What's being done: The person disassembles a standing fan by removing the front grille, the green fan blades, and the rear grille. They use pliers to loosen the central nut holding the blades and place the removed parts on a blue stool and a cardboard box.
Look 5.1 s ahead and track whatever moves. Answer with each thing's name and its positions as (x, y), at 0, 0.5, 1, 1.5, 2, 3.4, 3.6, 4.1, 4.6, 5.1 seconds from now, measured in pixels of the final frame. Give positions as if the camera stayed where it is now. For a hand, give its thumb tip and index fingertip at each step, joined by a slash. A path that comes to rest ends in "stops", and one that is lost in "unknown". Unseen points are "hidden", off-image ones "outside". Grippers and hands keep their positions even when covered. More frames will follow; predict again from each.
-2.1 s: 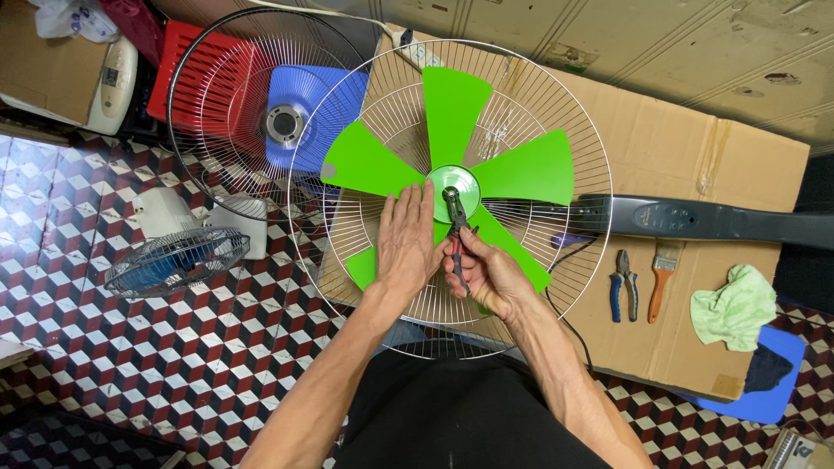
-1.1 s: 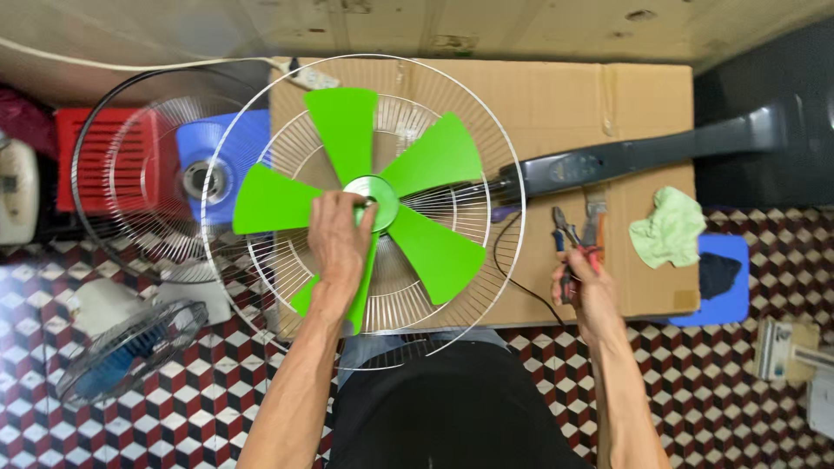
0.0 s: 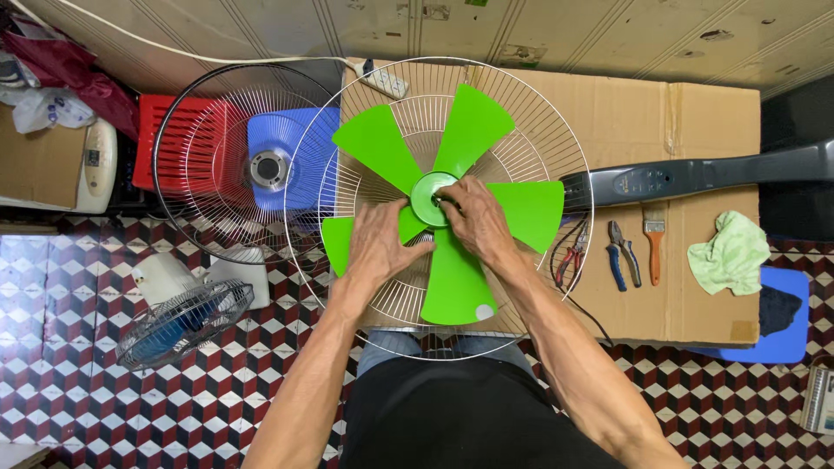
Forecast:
left hand: (431, 247)/(402, 199) (420, 240)/(397, 194) (422, 239)/(401, 194) stops
right hand: (441, 206)/(440, 191) (425, 204)/(432, 186) (428, 197)/(437, 187) (426, 199)/(438, 187) (424, 204)/(436, 181) (427, 200)/(432, 185) (423, 201)/(436, 182) (425, 202)/(436, 178) (432, 205)/(435, 184) (432, 203)/(436, 191)

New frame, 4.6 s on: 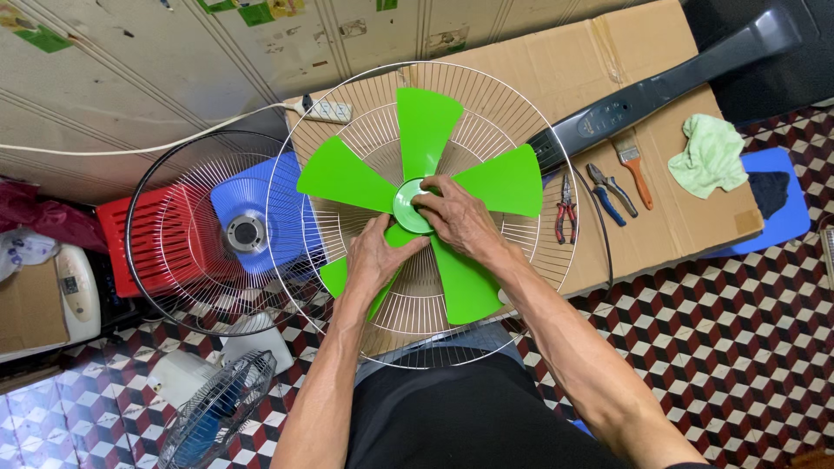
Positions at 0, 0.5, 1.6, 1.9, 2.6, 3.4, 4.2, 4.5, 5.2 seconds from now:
green five-blade fan propeller: (420, 206) (420, 207) (427, 210) (426, 213) (399, 235) (415, 211) (407, 212) (410, 212) (452, 157)
small metal blade nut: (417, 205) (419, 205) (570, 213) (636, 209) (597, 181) (591, 173) stops
left hand: (427, 244)/(399, 211) (427, 245)/(398, 211) (428, 244)/(395, 216) (412, 222)/(380, 230) (390, 241)/(348, 254) (414, 212)/(388, 217) (410, 210)/(389, 209) (412, 210)/(388, 213) (384, 178)/(359, 160)
right hand: (424, 215)/(420, 194) (423, 213)/(423, 200) (564, 219)/(568, 215) (641, 209)/(643, 210) (600, 187)/(604, 177) (435, 194)/(448, 200) (430, 193)/(435, 192) (433, 193)/(438, 192) (487, 144)/(490, 145)

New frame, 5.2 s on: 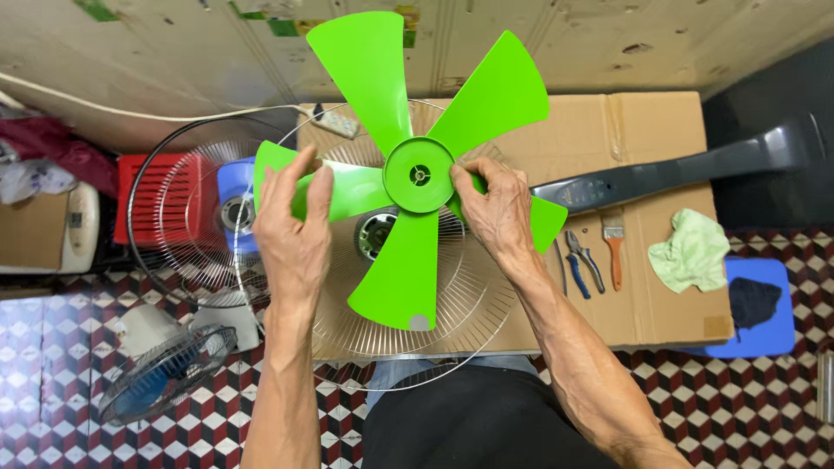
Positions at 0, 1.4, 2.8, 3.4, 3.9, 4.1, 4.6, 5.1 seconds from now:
green five-blade fan propeller: (420, 175) (687, 384) outside (793, 336) (799, 323) stops
dark cloth: (788, 311) (788, 311) hidden outside (793, 342) stops
left hand: (327, 176)/(314, 154) (648, 459)/(612, 377) (829, 435)/(812, 391) (764, 372)/(744, 335) (787, 415)/(763, 382) (716, 388)/(702, 369) (557, 418)/(547, 391) (434, 414)/(426, 388)
right hand: (455, 171)/(462, 173) (703, 400)/(691, 397) outside outside (784, 381)/(788, 359) (723, 389)/(720, 361) (600, 392)/(590, 356) (541, 385)/(534, 358)

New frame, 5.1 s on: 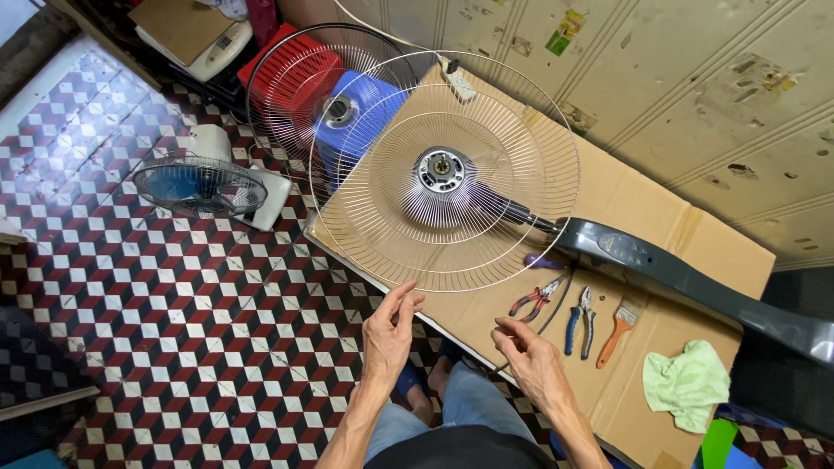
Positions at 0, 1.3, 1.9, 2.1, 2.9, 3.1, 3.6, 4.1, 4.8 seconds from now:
left hand: (409, 298)/(413, 282) (428, 179)/(447, 153) (430, 181)/(446, 159) (431, 180)/(444, 154) (436, 190)/(436, 165) (428, 187)/(431, 162) (427, 205)/(420, 142) stops
right hand: (497, 334)/(500, 321) (429, 180)/(458, 160) (432, 184)/(454, 164) (434, 184)/(459, 162) (449, 181)/(444, 149) (439, 182)/(444, 148) (418, 166)/(447, 157) (429, 179)/(433, 151) (430, 183)/(439, 150)

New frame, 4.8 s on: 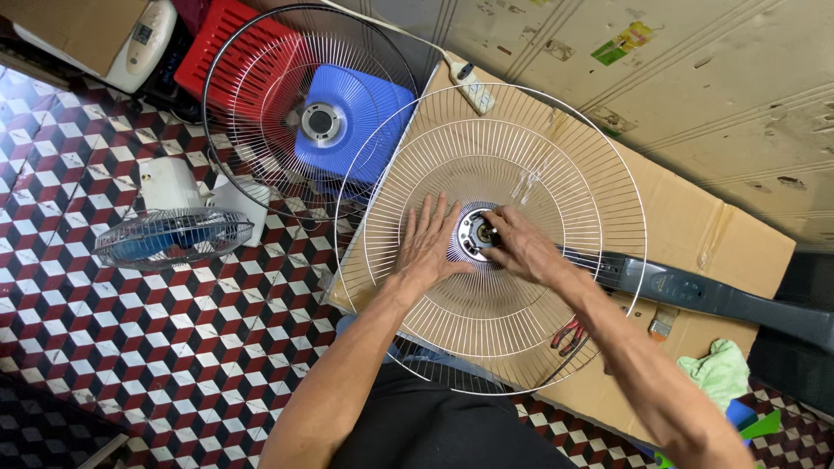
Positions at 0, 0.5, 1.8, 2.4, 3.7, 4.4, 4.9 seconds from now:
black grille lock ring: (485, 233) (483, 231) (482, 234) (478, 234) (475, 218) stops
left hand: (475, 274)/(455, 201) (472, 273)/(456, 201) (472, 276)/(453, 202) (468, 276)/(453, 202) (485, 238)/(465, 208) stops
right hand: (482, 255)/(484, 211) (460, 239)/(502, 217) (467, 257)/(500, 213) (473, 259)/(468, 217) (502, 260)/(509, 241) stops

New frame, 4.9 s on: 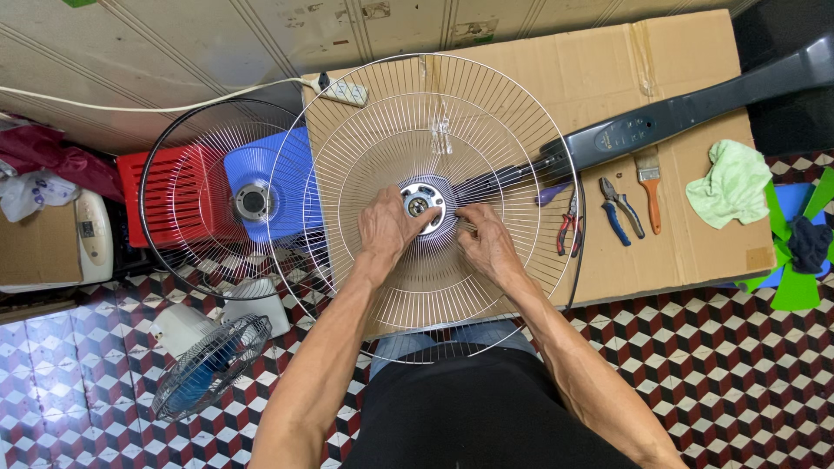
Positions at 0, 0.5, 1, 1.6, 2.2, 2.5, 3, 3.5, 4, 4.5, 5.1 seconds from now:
left hand: (435, 217)/(401, 201) (435, 220)/(401, 201) (426, 227)/(413, 193) (420, 229)/(416, 191) (420, 231)/(422, 192) (440, 212)/(405, 191) (434, 217)/(398, 200) (418, 228)/(416, 192) (412, 235)/(430, 190) (430, 234)/(420, 181) (434, 226)/(408, 190)

